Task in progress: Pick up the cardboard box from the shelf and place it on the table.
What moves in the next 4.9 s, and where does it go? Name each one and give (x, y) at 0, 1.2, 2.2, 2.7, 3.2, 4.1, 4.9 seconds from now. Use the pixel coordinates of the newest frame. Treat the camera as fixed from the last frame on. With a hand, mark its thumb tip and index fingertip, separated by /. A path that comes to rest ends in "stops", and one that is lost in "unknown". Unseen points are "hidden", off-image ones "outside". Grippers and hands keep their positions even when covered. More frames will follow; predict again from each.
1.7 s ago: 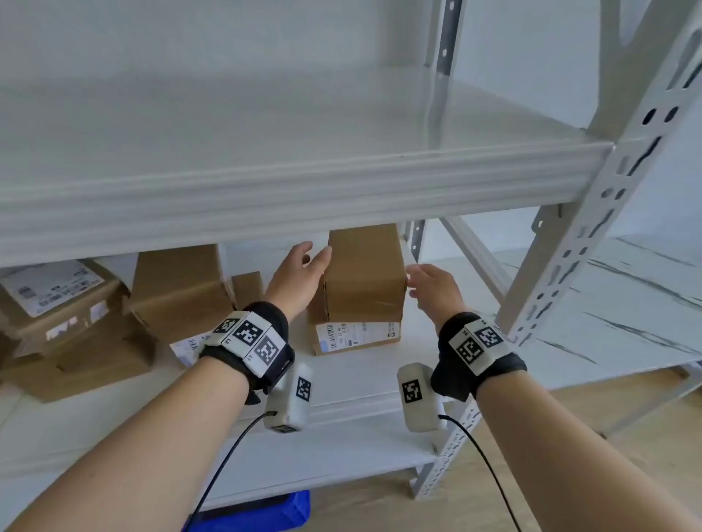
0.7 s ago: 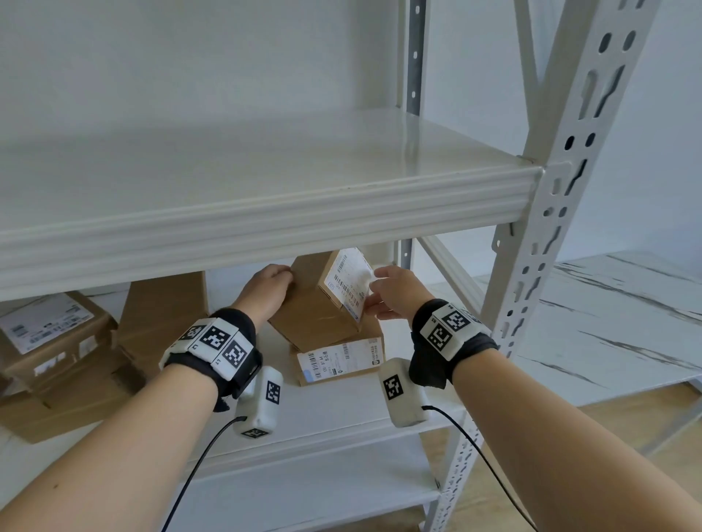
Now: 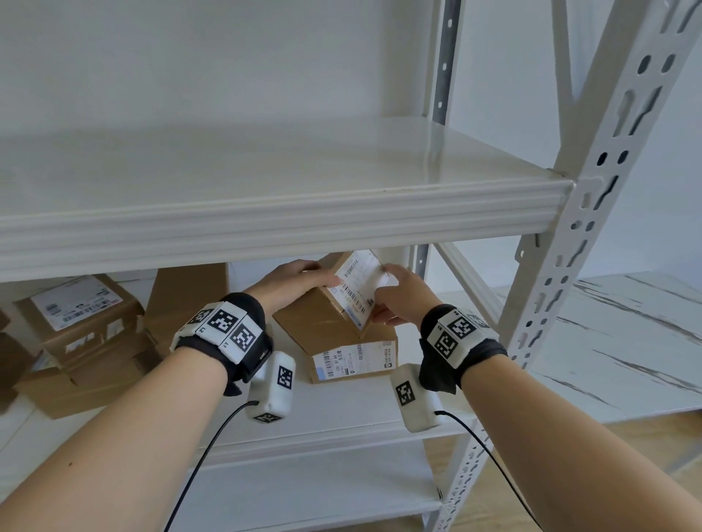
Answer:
small cardboard box with white label: (332, 302) (352, 297) (607, 511) outside (685, 325) (533, 277) (528, 288)
left hand: (345, 278)/(334, 272) (292, 262)/(300, 278) (591, 443)/(596, 463) outside (689, 280)/(689, 304) (535, 260)/(533, 268) (520, 261)/(508, 273)
right hand: (378, 293)/(381, 266) (400, 276)/(382, 294) outside/(659, 527) outside outside (554, 262)/(545, 267) (549, 261)/(539, 262)

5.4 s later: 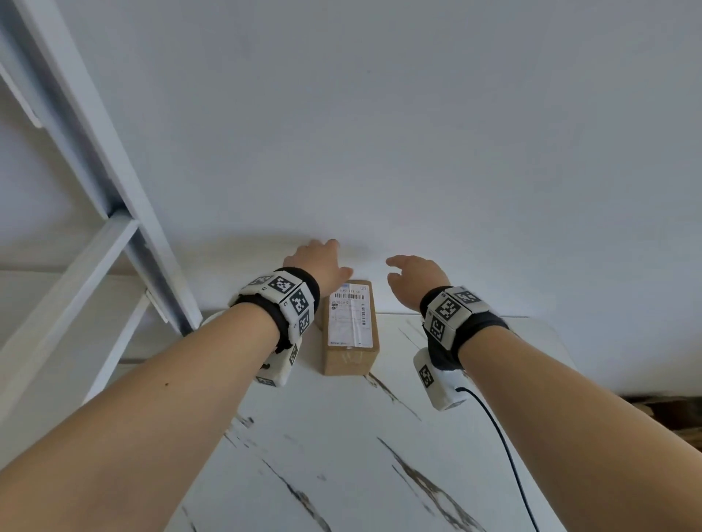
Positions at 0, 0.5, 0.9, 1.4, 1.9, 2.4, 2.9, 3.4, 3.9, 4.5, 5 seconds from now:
left hand: (349, 268)/(334, 247) (366, 327)/(344, 283) outside/(255, 499) unknown
right hand: (395, 271)/(386, 257) (433, 329)/(412, 303) outside/(340, 502) outside unknown

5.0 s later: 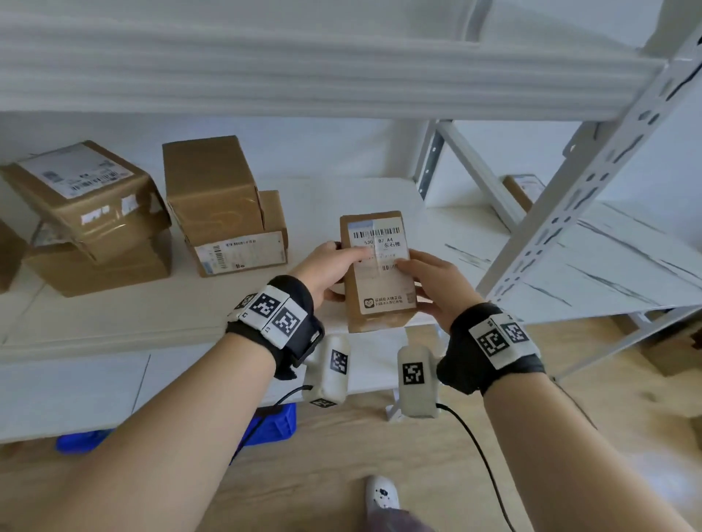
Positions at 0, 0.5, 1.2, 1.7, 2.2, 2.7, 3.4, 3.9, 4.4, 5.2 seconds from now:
small cardboard box with white label: (377, 271) (453, 326) (701, 366) (692, 261) (639, 181) (587, 187) (548, 209) stops
left hand: (369, 249)/(367, 255) (442, 306)/(440, 304) outside/(689, 343) (700, 243)/(678, 243) (635, 159)/(623, 169) (583, 170)/(585, 169) (534, 182)/(526, 176) (540, 167)/(521, 159) (588, 153)/(575, 128) (675, 228)/(650, 215)
right hand: (400, 265)/(390, 252) (481, 334)/(471, 308) outside outside (672, 170)/(658, 162) (610, 178)/(594, 171) (575, 196)/(560, 184) (591, 165)/(573, 153) (626, 153)/(607, 141) outside/(682, 215)

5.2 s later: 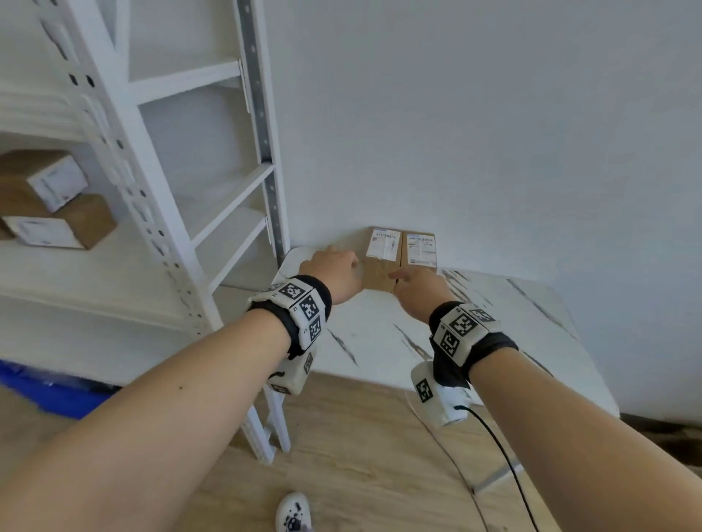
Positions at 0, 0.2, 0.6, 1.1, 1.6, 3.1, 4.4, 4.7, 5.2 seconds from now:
small cardboard box with white label: (42, 182) (42, 182) (42, 182) (42, 182) (42, 182) (41, 186) (60, 195) (58, 216) (56, 278)
left hand: (356, 280)/(354, 265) (313, 312)/(308, 289) (173, 330)/(173, 303) outside outside outside/(9, 209) outside/(15, 174) outside/(31, 190) outside/(49, 245)
right hand: (401, 283)/(386, 272) (358, 305)/(341, 297) (222, 308)/(201, 307) outside outside (37, 183)/(28, 155) (44, 178)/(71, 175) (33, 195)/(52, 194) (33, 262)/(47, 261)

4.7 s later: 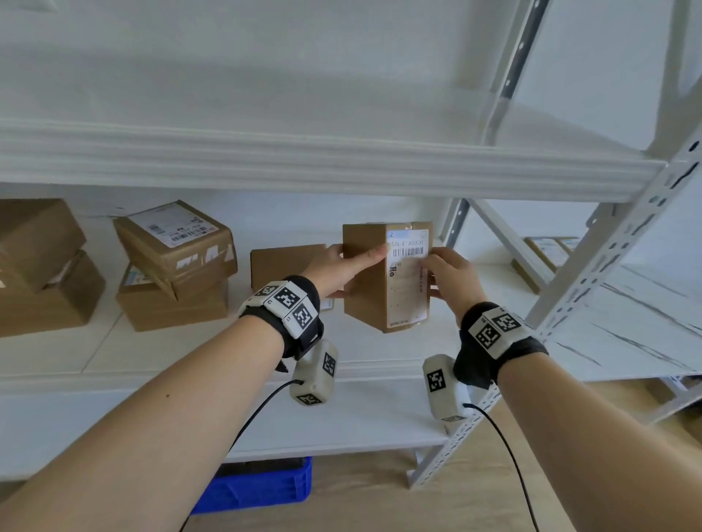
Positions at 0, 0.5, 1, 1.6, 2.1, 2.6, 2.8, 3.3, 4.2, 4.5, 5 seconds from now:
small cardboard box with white label: (387, 276) (430, 349) (577, 398) outside outside outside (698, 247) (637, 253) (600, 261) stops
left hand: (389, 245)/(368, 252) (435, 327)/(407, 311) (573, 363)/(542, 379) outside outside outside (684, 229)/(678, 236) (626, 240)/(619, 238) (569, 243)/(554, 239) (566, 243)/(555, 242) (587, 222)/(573, 210)
right hand: (422, 259)/(415, 254) (473, 334)/(463, 329) (629, 374)/(609, 381) outside outside outside outside (648, 253)/(633, 247) (615, 259)/(595, 251) (611, 257)/(593, 250) (619, 224)/(601, 216)

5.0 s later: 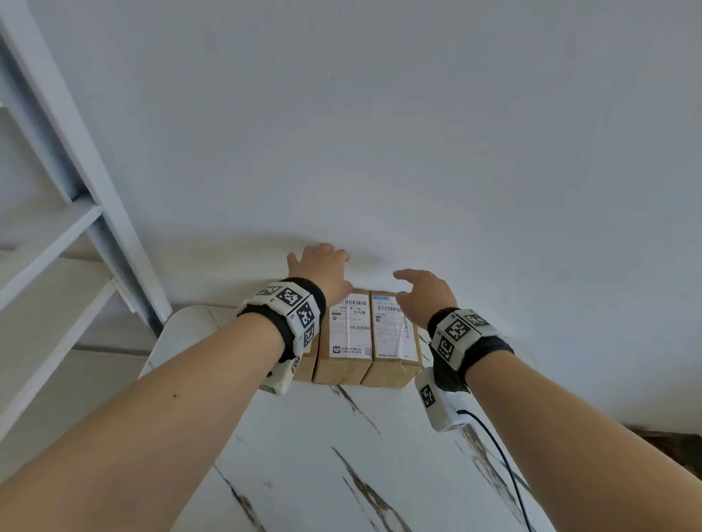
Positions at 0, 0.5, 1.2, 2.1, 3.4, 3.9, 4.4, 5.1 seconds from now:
left hand: (347, 280)/(347, 253) (339, 307)/(343, 272) outside/(249, 506) unknown
right hand: (405, 292)/(394, 269) (388, 311)/(386, 290) outside/(328, 522) unknown

